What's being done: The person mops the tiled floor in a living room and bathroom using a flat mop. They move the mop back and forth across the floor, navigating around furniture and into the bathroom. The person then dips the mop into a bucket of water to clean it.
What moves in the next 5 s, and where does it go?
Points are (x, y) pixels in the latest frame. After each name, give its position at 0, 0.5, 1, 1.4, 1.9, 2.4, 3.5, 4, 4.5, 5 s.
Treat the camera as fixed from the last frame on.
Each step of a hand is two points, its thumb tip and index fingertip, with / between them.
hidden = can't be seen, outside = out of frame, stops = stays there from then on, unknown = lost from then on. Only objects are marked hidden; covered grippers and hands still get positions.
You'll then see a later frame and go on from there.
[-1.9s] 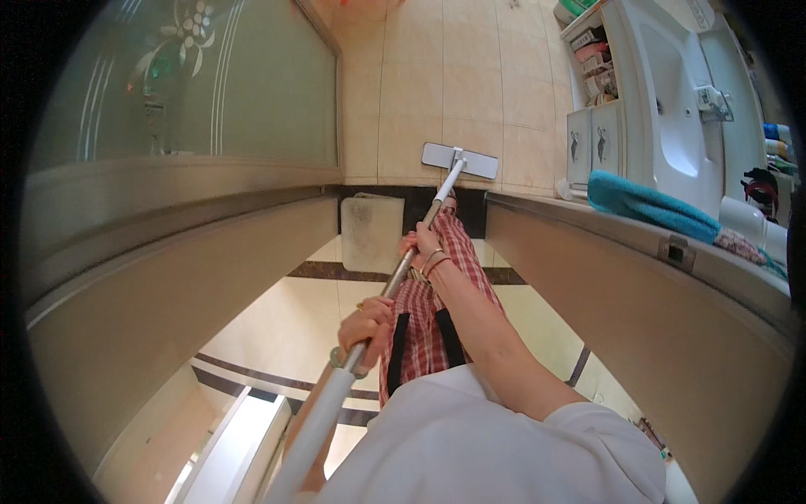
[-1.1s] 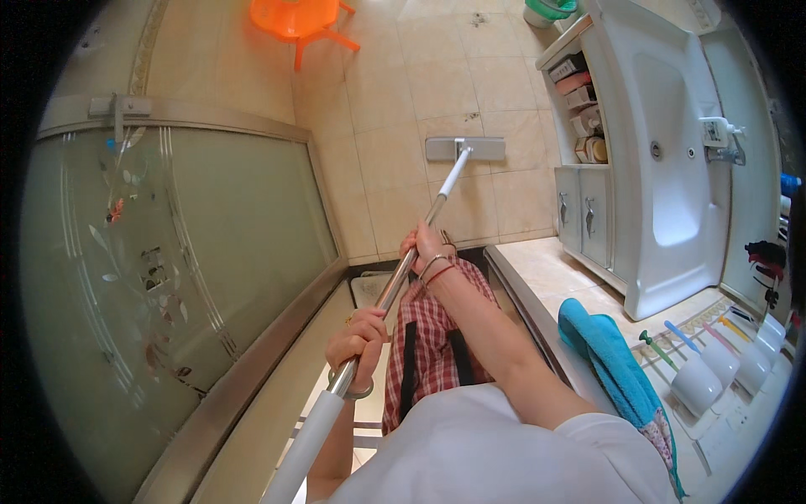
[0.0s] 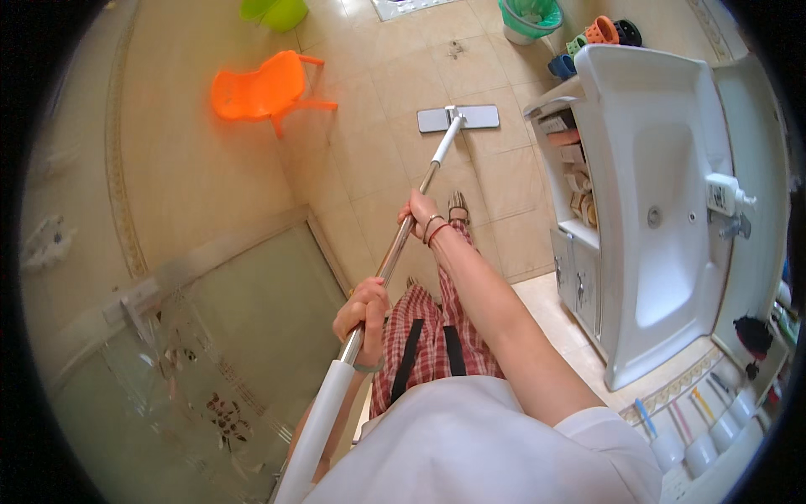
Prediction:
flat mop with steel and white handle: (395, 249) (415, 122) (394, 126) (388, 99) (364, 90) (452, 124) outside outside outside outside
left hand: (372, 301)/(374, 323) (401, 128)/(399, 150) (367, 120)/(370, 141) (349, 74)/(345, 99) (291, 52)/(293, 73) (446, 78)/(417, 76) outside outside unknown
right hand: (413, 190)/(407, 202) (422, 98)/(420, 105) (412, 109)/(407, 112) (420, 85)/(411, 92) (393, 102)/(404, 101) (469, 143)/(475, 152) (406, 26)/(406, 22) (414, 12)/(419, 8) outside outside

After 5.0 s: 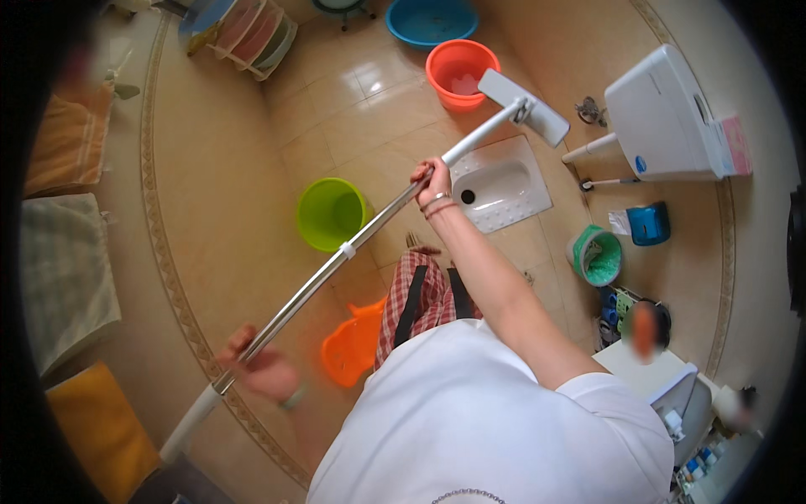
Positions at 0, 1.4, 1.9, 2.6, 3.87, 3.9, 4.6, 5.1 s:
flat mop with steel and white handle: (353, 246) (251, 48) (329, 30) (336, 8) (421, 14) (421, 15) outside (415, 18)
left hand: (218, 361)/(235, 351) (168, 37)/(181, 47) outside/(311, 10) outside outside outside outside outside
right hand: (426, 159)/(428, 163) (288, 47)/(284, 57) (360, 38)/(353, 46) (378, 30)/(370, 34) (430, 33)/(426, 33) (431, 34)/(427, 34) (431, 19)/(425, 19) (435, 49)/(431, 49)

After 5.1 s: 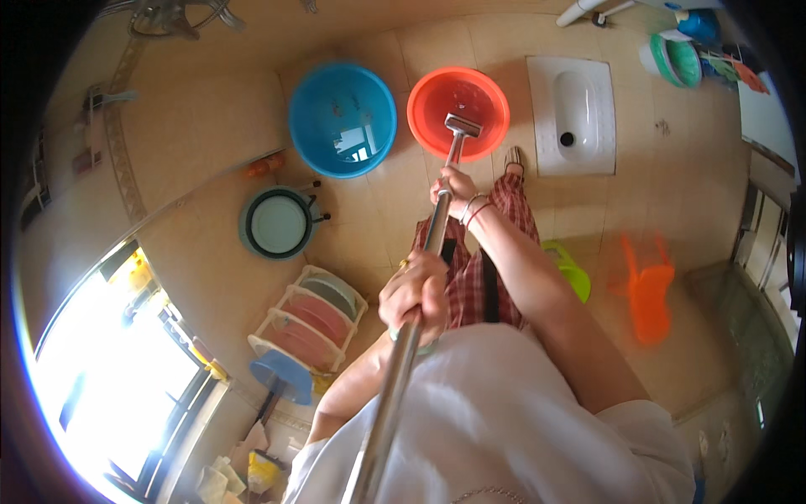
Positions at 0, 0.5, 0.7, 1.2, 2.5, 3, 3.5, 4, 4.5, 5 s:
flat mop with steel and white handle: (437, 227) (444, 217) (435, 229) (423, 232) (418, 239) (431, 209) (423, 231) (420, 232) (440, 210) (417, 236)
left hand: (432, 279)/(434, 295) (437, 332)/(424, 327) (441, 314)/(424, 317) (417, 296)/(412, 303) (422, 287)/(411, 295) (427, 291)/(398, 307) (420, 289)/(398, 307) (418, 276)/(403, 293) (424, 317)/(408, 325) (410, 279)/(399, 296)
right hand: (441, 166)/(439, 172) (455, 138)/(454, 143) (443, 161)/(443, 169) (432, 174)/(429, 184) (429, 184)/(423, 196) (441, 150)/(443, 154) (438, 163)/(436, 170) (432, 174)/(428, 183) (455, 134)/(454, 143) (431, 174)/(427, 183)

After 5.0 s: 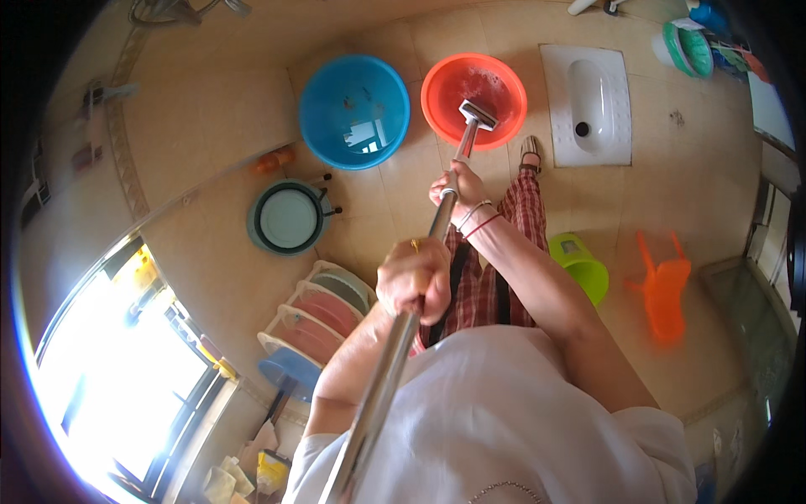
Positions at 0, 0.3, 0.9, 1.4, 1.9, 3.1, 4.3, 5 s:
flat mop with steel and white handle: (441, 223) (436, 225) (455, 195) (430, 213) (426, 218) (345, 293) (342, 285) (355, 282)
left hand: (441, 266)/(427, 287) (443, 262)/(418, 285) (455, 292)/(434, 307) (414, 261)/(407, 275) (427, 273)/(411, 286) outside outside (230, 488)/(252, 485)
right hand: (451, 160)/(446, 169) (444, 168)/(439, 178) (463, 131)/(464, 136) (447, 157)/(443, 164) (440, 158)/(436, 168) (395, 163)/(393, 169) (399, 159)/(401, 162) (416, 162)/(412, 169)

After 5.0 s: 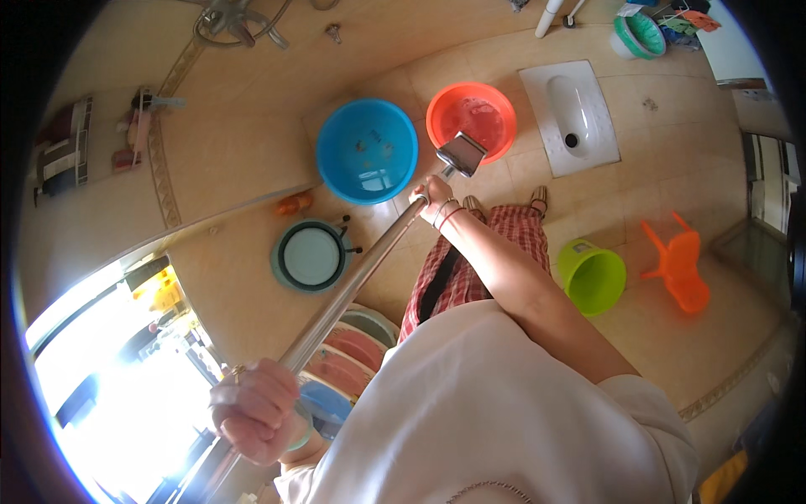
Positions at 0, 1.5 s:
flat mop with steel and white handle: (385, 243) (405, 240)
left hand: (234, 416)/(265, 435) (311, 436)/(317, 432)

